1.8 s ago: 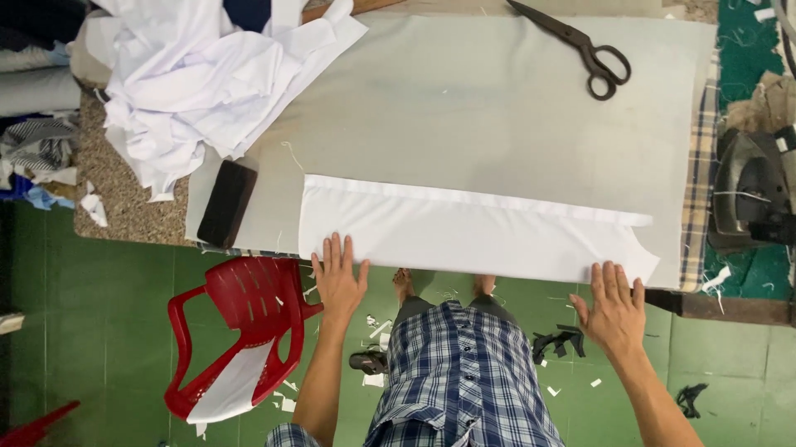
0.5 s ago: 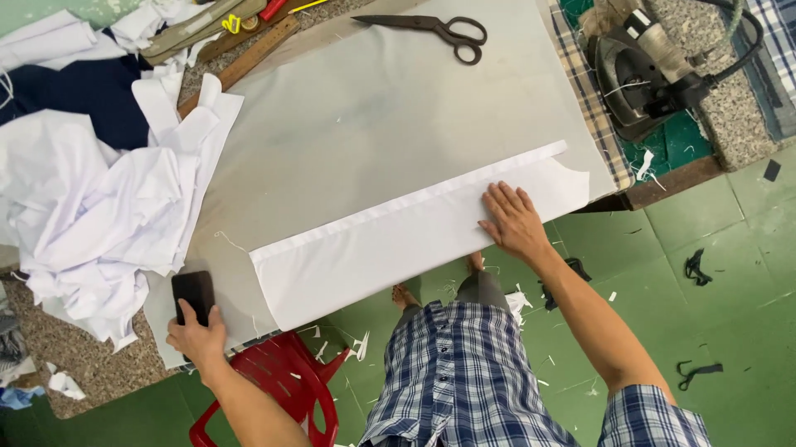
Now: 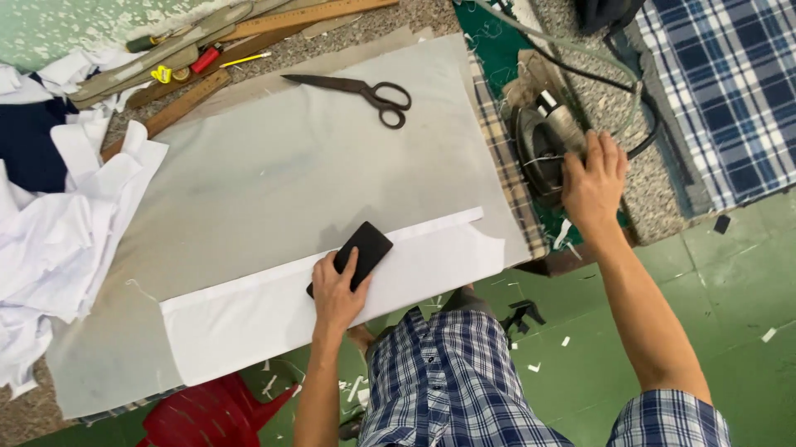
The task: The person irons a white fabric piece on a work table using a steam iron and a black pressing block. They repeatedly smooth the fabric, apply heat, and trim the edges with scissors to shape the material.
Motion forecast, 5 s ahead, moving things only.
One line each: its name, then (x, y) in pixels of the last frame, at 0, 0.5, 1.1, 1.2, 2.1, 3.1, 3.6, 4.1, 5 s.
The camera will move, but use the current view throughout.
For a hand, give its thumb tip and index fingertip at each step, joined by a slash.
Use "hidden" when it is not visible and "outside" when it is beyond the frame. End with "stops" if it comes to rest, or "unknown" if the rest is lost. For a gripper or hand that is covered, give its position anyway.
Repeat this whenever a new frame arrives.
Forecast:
black pressing block: (352, 258) (399, 235) (465, 221) (465, 217) (472, 233) stops
steam iron: (551, 147) (562, 136) (557, 141) (551, 145) (347, 261) (253, 268) (213, 276) (227, 220) (234, 217)
large dark scissors: (363, 91) (363, 91) (363, 91) (363, 91) (363, 91) (363, 91) (363, 91) (363, 91) (361, 73)
left hand: (366, 275)/(354, 249) (415, 246)/(400, 223) (488, 234)/(457, 215) (492, 230)/(459, 211) (237, 303)/(210, 295) (200, 307)/(171, 301) (194, 312)/(174, 301) (195, 312)/(174, 301) (263, 279)/(232, 270)
right hand: (562, 163)/(565, 158) (533, 203)/(527, 195) (569, 179)/(583, 144) (574, 172)/(577, 141) (338, 280)/(322, 256) (231, 287)/(231, 262) (188, 296)/(195, 268) (213, 227)/(207, 194) (399, 104)/(382, 85)

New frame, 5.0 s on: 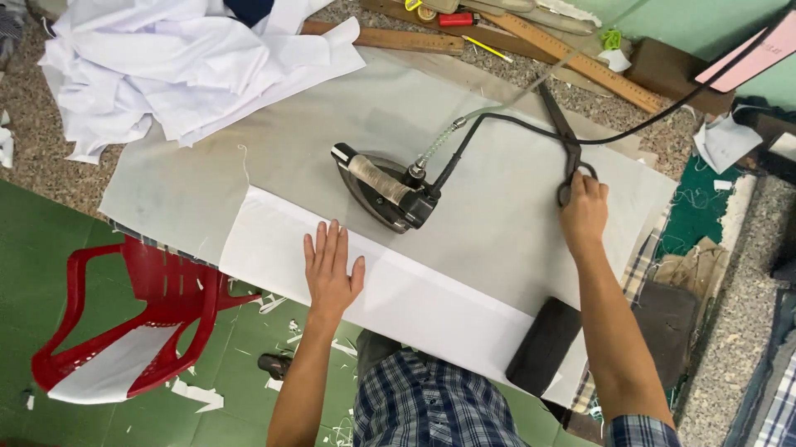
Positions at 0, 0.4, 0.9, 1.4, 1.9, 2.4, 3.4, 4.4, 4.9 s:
black pressing block: (544, 346) (544, 346) (544, 346) (544, 346) hidden hidden (537, 311) (375, 251) (331, 239)
steam iron: (383, 189) (383, 189) (371, 186) (335, 230) (280, 198) (259, 188) (248, 225) (240, 211) (219, 206)
left hand: (360, 255)/(344, 229) (361, 282)/(352, 255) (225, 207)/(200, 188) (272, 224)/(259, 193) (242, 218)/(221, 194) (225, 222)/(194, 205) (523, 329)/(533, 298) (378, 268)/(387, 239) (343, 241)/(343, 220)
right hand: (577, 200)/(580, 175) (427, 201)/(426, 182) (349, 181)/(365, 158) (310, 243)/(322, 215) (247, 207)/(266, 189) (217, 196)/(238, 177) (403, 238)/(403, 212) (215, 210)/(237, 182) (209, 212)/(221, 189)

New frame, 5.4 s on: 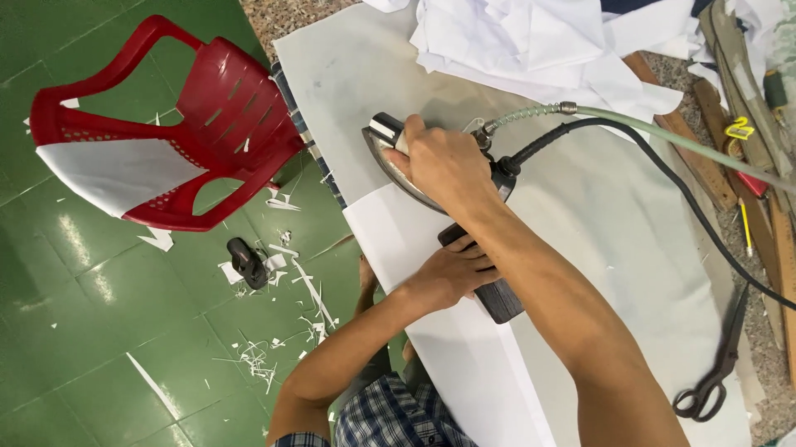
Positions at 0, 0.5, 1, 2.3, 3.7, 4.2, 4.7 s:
black pressing block: (485, 276) (483, 275) (460, 217) (415, 205) stops
steam iron: (429, 165) (422, 151) (543, 161) (534, 381) outside outside outside
left hand: (474, 293)/(507, 273) (476, 297)/(507, 275) (442, 249)/(460, 212) (469, 361)/(465, 357) outside outside outside
right hand: (392, 158)/(421, 146) (381, 139)/(409, 129) (515, 144)/(546, 134) (495, 342)/(514, 343) outside/(565, 446) outside outside

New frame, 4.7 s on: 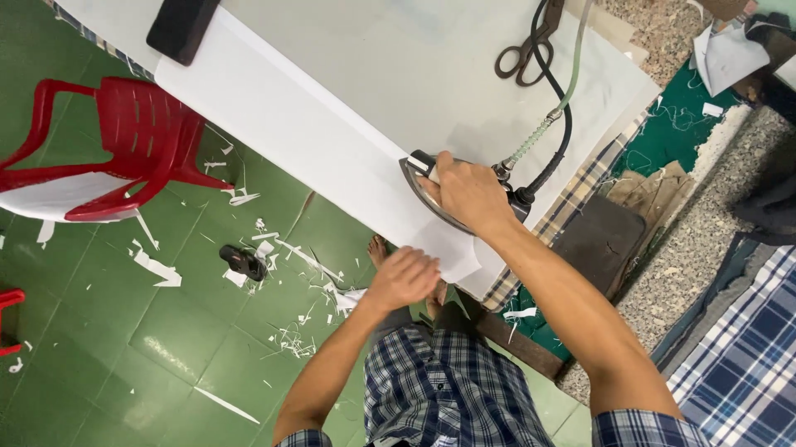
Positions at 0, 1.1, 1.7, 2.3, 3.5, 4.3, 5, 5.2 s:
black pressing block: (185, 22) (341, 121) (404, 171) (401, 172) (475, 214) outside outside outside
steam iron: (454, 194) (433, 205) (480, 230) (491, 238) (597, 249) (598, 257) stops
left hand: (440, 275)/(437, 265) (328, 139)/(355, 121) (387, 187)/(415, 172) (384, 188)/(412, 172) (460, 235)/(486, 222) outside (232, 50)/(237, 21) (216, 46)/(213, 41)
right hand: (425, 182)/(447, 179) (432, 168)/(449, 198) (499, 198)/(503, 226) (510, 207)/(515, 231) (575, 269)/(631, 265) (411, 199)/(440, 202) (434, 206)/(443, 192) (432, 201)/(443, 185)

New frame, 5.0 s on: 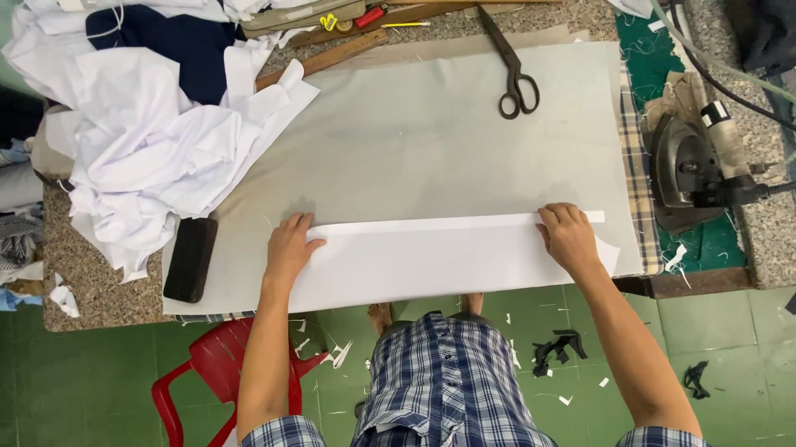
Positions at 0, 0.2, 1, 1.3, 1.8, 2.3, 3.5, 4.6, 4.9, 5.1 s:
white fabric shirt panel: (448, 258) (447, 258) (412, 131) (417, 109) (415, 187) (395, 197) stops
steam iron: (699, 161) (699, 161) (699, 161) (699, 161) (699, 161) (699, 161) (697, 160) (557, 173) (602, 176) (628, 182)
left hand: (322, 240)/(311, 219) (309, 246)/(302, 244) (122, 110)/(142, 99) (199, 189)/(195, 170) (282, 267)/(270, 247) (279, 276)/(248, 264) (598, 266)/(593, 231) (455, 181)/(432, 156) (454, 180)/(432, 155) (471, 187)/(448, 163)
right hand: (542, 226)/(540, 212) (538, 225)/(536, 207) (661, 56)/(655, 57) (617, 132)/(610, 119) (537, 233)/(548, 217) (554, 247)/(576, 228) (712, 184)/(731, 160) (542, 152)/(560, 156) (596, 150)/(616, 159) (625, 152)/(646, 156)

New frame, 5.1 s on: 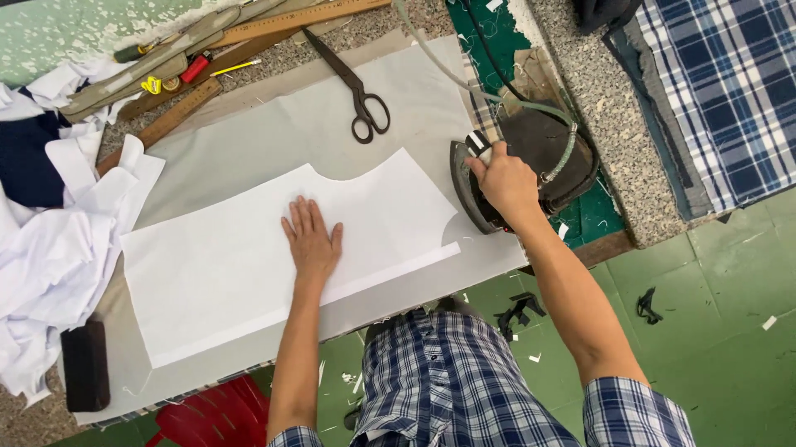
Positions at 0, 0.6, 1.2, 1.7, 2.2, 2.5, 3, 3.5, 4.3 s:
black pressing block: (86, 366) (86, 366) (86, 366) (86, 366) (86, 366) (86, 366) (85, 428) (254, 313) (248, 275)
steam iron: (485, 184) (486, 182) (329, 275) (162, 351) (166, 346) (135, 356) (124, 364) (122, 368) (79, 391)
left hand: (342, 223)/(315, 202) (463, 275)/(447, 241) (277, 271)/(251, 255) (144, 378)/(121, 373) (152, 365)/(131, 354) (125, 370)/(101, 360) (111, 428)/(69, 443) (280, 299)/(254, 289) (264, 291)/(251, 282)
right hand: (468, 161)/(495, 155) (478, 193)/(501, 154) (317, 279)/(323, 246) (159, 361)/(160, 331) (170, 358)/(170, 328) (140, 369)/(145, 342) (118, 377)/(128, 353) (116, 386)/(119, 360) (85, 412)/(81, 389)

